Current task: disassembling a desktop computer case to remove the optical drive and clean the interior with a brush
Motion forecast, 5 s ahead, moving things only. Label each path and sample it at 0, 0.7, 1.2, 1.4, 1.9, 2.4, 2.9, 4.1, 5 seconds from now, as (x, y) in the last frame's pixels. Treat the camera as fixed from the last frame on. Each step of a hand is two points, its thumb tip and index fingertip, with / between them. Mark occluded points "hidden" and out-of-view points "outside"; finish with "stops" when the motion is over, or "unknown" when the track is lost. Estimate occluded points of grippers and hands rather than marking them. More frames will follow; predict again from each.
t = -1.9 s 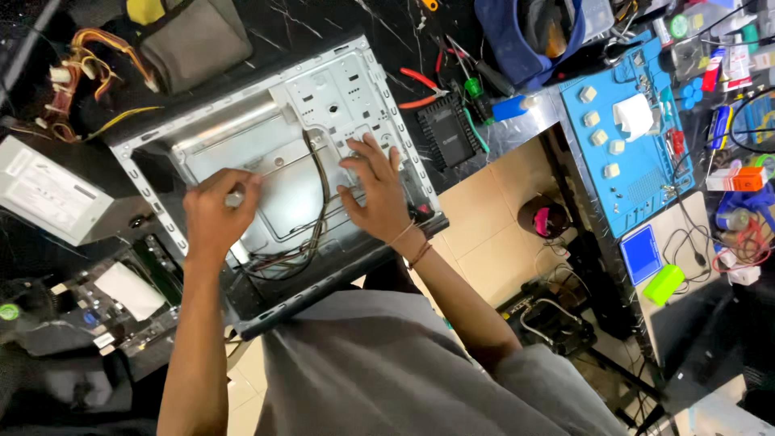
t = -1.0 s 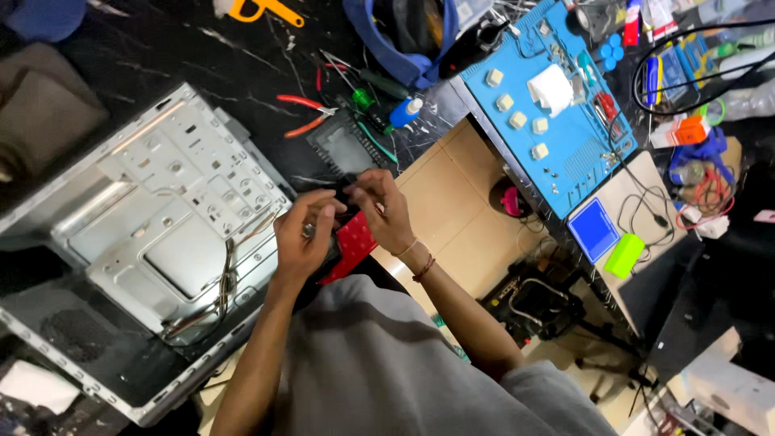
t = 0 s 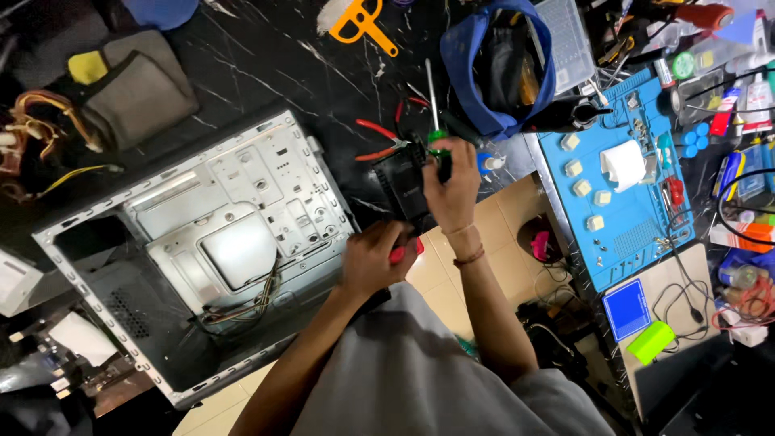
green and black screwdriver: (438, 144) (302, 217) (298, 215) (309, 218) (308, 221) (314, 221) (318, 220) (233, 165) (175, 160)
bundle of thin black and multicolored case wires: (263, 297) (263, 297) (263, 297) (263, 297) (263, 297) (265, 262) (226, 296) (234, 275) (234, 275)
left hand: (415, 239)/(411, 232) (58, 140)/(81, 142) (75, 132)/(95, 152) (81, 133)/(99, 149) (154, 201)/(171, 205) (262, 282)/(255, 273) (227, 302)/(230, 311) (102, 129)/(100, 124) (65, 131)/(119, 137)
right hand: (432, 159)/(434, 149) (303, 222)/(305, 204) (298, 223)/(306, 205) (317, 229)/(315, 205) (315, 230)/(312, 211) (322, 234)/(318, 210) (325, 230)/(320, 206) (234, 166)/(247, 151) (181, 160)/(178, 142)

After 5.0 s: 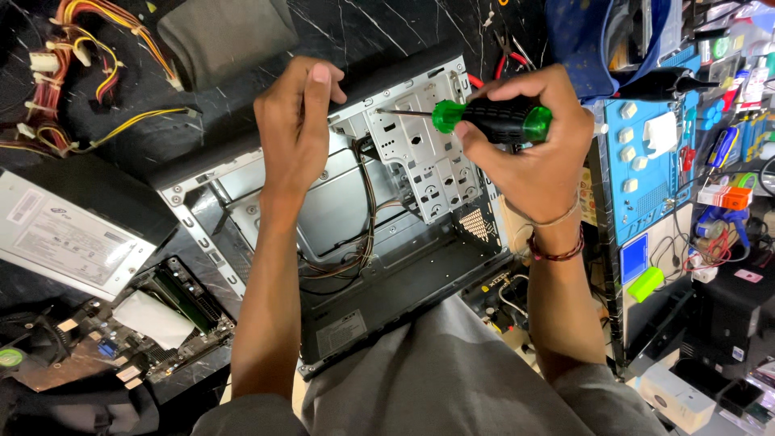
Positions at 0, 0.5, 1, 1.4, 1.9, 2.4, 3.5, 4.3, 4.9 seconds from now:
green and black screwdriver: (478, 119) (454, 119) (450, 105) (453, 92) (446, 103) (443, 104) (448, 109) (439, 103) (431, 96)
left hand: (319, 71)/(342, 82) (322, 70)/(344, 84) (330, 73)/(349, 88) (362, 101)/(371, 87) (393, 113)/(399, 105) (390, 104)/(403, 90) (375, 103)/(389, 90) (383, 120)/(395, 94) (389, 117)/(392, 87)
right hand: (462, 118)/(496, 98) (453, 82)/(446, 111) (453, 57)/(461, 94) (408, 92)/(429, 115) (418, 88)/(470, 77) (472, 119)/(450, 73) (547, 99)/(460, 60) (522, 38)/(420, 81) (497, 89)/(444, 57)

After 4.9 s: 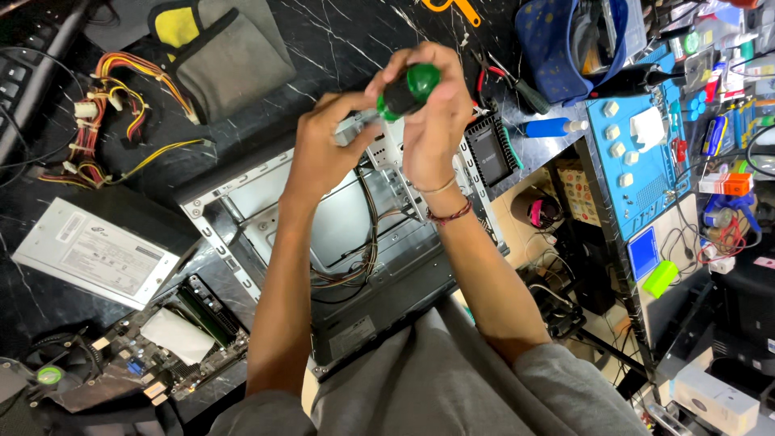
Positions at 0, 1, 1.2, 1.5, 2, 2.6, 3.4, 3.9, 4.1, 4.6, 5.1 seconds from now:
green and black screwdriver: (400, 97) (407, 109) (403, 102) (402, 110) (395, 99) (400, 99) (429, 87) (441, 86) (437, 88) stops
left hand: (376, 128)/(376, 102) (383, 125)/(354, 114) (381, 125)/(372, 98) (382, 126)/(358, 115) (380, 124)/(369, 93) (381, 124)/(362, 117) (366, 124)/(357, 90) (350, 127)/(363, 95) stops
right hand: (448, 84)/(408, 67) (461, 112)/(407, 57) (460, 81)/(420, 76) (466, 88)/(393, 75) (421, 102)/(420, 82) (406, 111)/(428, 89) (430, 106)/(453, 62) (448, 104)/(471, 60) (441, 106)/(466, 64) (440, 105)/(466, 62) (436, 108)/(461, 66)

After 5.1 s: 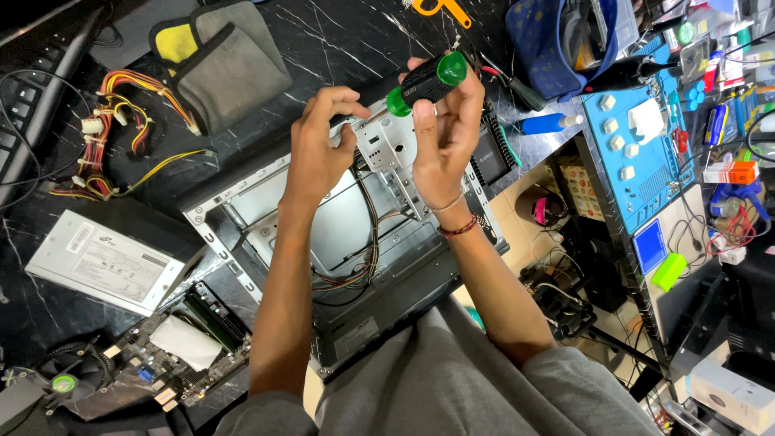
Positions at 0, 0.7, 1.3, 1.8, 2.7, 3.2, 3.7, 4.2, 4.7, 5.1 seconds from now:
green and black screwdriver: (419, 88) (403, 101) (388, 104) (355, 100) (327, 71) (425, 156) (462, 62) (461, 57) (463, 63) (461, 69)
left hand: (344, 129)/(354, 98) (343, 131)/(356, 101) (375, 125)/(372, 119) (372, 122)/(365, 120) (377, 116)/(377, 107) (413, 133)/(430, 129) (442, 97)/(445, 75) (422, 92)/(427, 81) stops
right hand: (422, 105)/(444, 62) (454, 81)/(386, 87) (456, 59)/(371, 66) (365, 133)/(368, 129) (386, 150)/(386, 145) (460, 156)/(455, 136) (453, 84)/(453, 67) (452, 76)/(454, 60) (454, 81)/(454, 77) (455, 87)/(449, 59)

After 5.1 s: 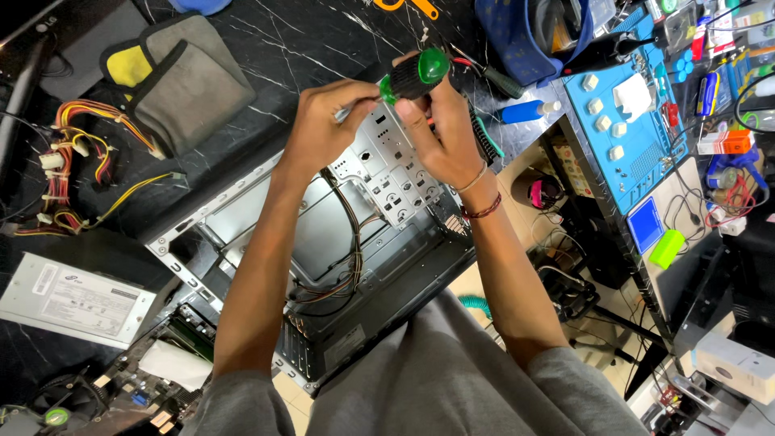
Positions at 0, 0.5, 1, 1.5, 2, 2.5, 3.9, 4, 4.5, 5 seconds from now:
right hand: (400, 101)/(395, 69) (400, 103)/(393, 76) (399, 103)/(392, 72) (396, 98)/(385, 91) (394, 81)/(394, 69) (393, 78)/(395, 69) (400, 33)/(385, 54) (403, 31)/(386, 56) (439, 33)/(388, 67) (393, 81)/(395, 47)

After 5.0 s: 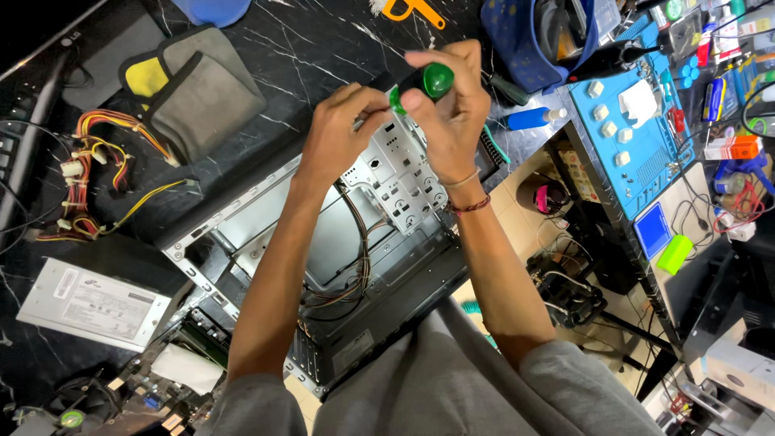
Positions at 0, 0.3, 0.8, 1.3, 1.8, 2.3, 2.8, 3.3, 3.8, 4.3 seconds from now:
green and black screwdriver: (414, 90) (419, 91) (418, 90) (416, 95) (422, 93) (412, 87) (413, 89) (420, 94) (400, 88) (388, 90)
left hand: (389, 113)/(386, 111) (388, 113)/(393, 102) (393, 114)/(394, 106) (394, 115)/(386, 114) (390, 113)/(393, 103) (387, 112)/(394, 98) (392, 113)/(397, 106) (395, 115)/(394, 107) (386, 115)/(388, 102) (386, 104)/(360, 120)
right hand: (407, 93)/(408, 60) (435, 95)/(443, 65) (418, 91)/(441, 85) (427, 96)/(441, 83) (428, 92)/(437, 65) (444, 81)/(430, 64) (444, 85)/(414, 56) (400, 88)/(422, 66) (422, 95)/(402, 39) (385, 109)/(408, 78)

